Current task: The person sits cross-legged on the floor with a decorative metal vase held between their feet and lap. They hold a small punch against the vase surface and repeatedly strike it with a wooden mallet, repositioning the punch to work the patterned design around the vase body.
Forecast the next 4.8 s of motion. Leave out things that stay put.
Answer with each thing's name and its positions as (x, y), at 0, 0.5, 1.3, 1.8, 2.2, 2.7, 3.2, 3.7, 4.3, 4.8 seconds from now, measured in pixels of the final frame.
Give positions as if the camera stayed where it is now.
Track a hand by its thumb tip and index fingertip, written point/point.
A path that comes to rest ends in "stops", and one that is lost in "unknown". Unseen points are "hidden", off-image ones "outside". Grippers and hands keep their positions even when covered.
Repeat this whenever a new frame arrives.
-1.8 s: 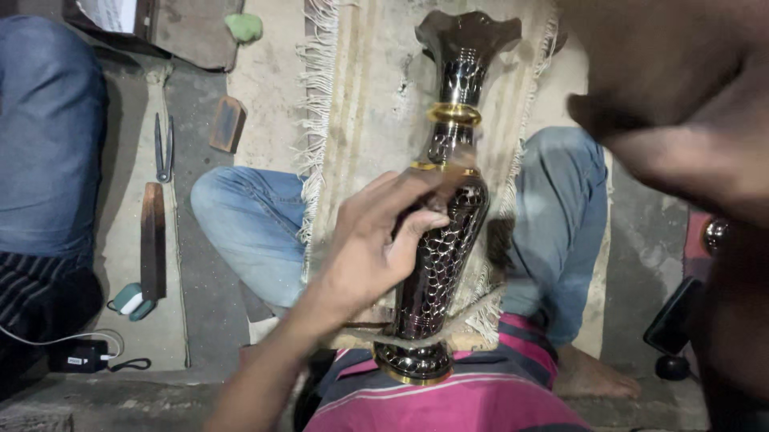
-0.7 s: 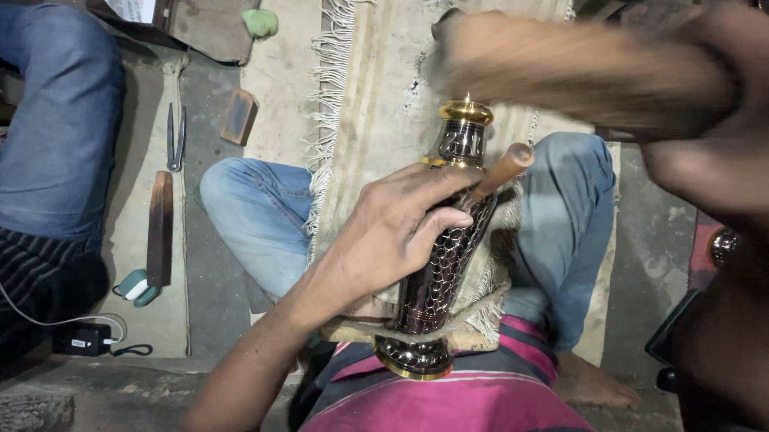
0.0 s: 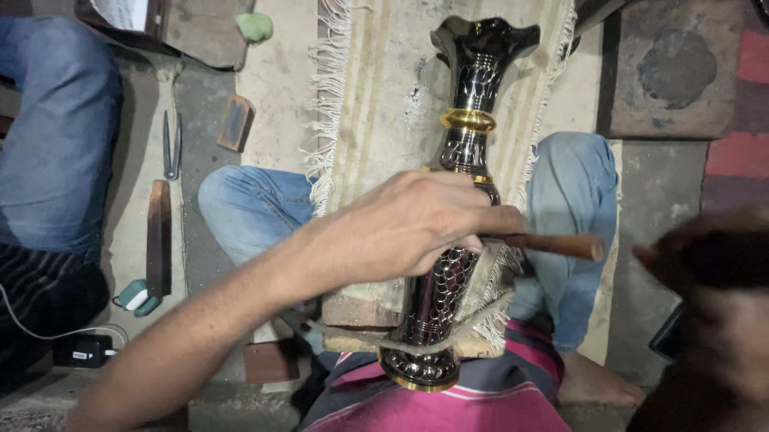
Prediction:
small wooden-handled punch: (543, 244) (536, 274) (472, 205) (393, 202) (408, 200) (465, 191) (445, 192) (435, 211) (484, 208) (409, 173)
wooden mallet stick: (721, 258) (672, 301) (590, 159) (413, 106) (442, 80) (634, 71) (500, 126) (514, 143) (717, 134) (594, 202)
left hand: (480, 236)/(525, 216) (465, 237)/(521, 246) (449, 235)/(454, 204) (428, 232)/(415, 218) (442, 228)/(425, 202) (450, 229)/(451, 195) (439, 231)/(436, 199) (445, 232)/(433, 209) (455, 241)/(462, 208) (418, 208)/(421, 184)
right hand: (657, 265)/(690, 237) (627, 285)/(679, 275) (633, 181)/(651, 154) (562, 103)/(528, 47) (555, 116)/(513, 10) (611, 158)/(613, 81) (587, 179)/(570, 79) (594, 164)/(565, 80) (637, 181)/(658, 113) (593, 230)/(634, 190)

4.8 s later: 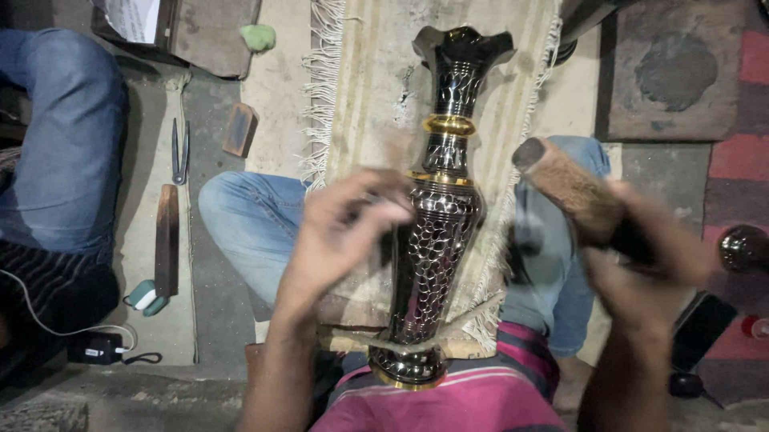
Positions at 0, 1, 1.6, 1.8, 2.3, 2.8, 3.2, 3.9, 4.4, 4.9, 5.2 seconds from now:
small wooden-handled punch: (394, 174) (346, 88) (354, 98) (369, 216) (376, 258) (402, 275) (439, 286) (417, 273) (371, 284) (387, 266) (383, 272)
wooden mallet stick: (583, 202) (499, 175) (517, 184) (625, 223) (580, 189) (563, 192) (574, 212) (498, 235) (365, 245) (544, 168) (433, 198)
left hand: (403, 209)/(406, 185) (376, 103)/(368, 89) (391, 132)/(374, 110) (396, 242)/(380, 213) (404, 284)/(380, 235) (408, 303)/(406, 276) (419, 311)/(428, 280) (410, 302)/(408, 279) (398, 302)/(385, 293) (412, 286)/(396, 274) (411, 283)/(395, 270)
right hand: (583, 230)/(621, 188) (468, 231)/(484, 164) (474, 227)/(503, 167) (521, 232)/(571, 186) (483, 229)/(514, 193) (482, 233)/(512, 189) (559, 253)/(596, 210) (573, 269)/(529, 203) (482, 234)/(407, 198) (501, 215)/(539, 169) (505, 202)/(472, 182)

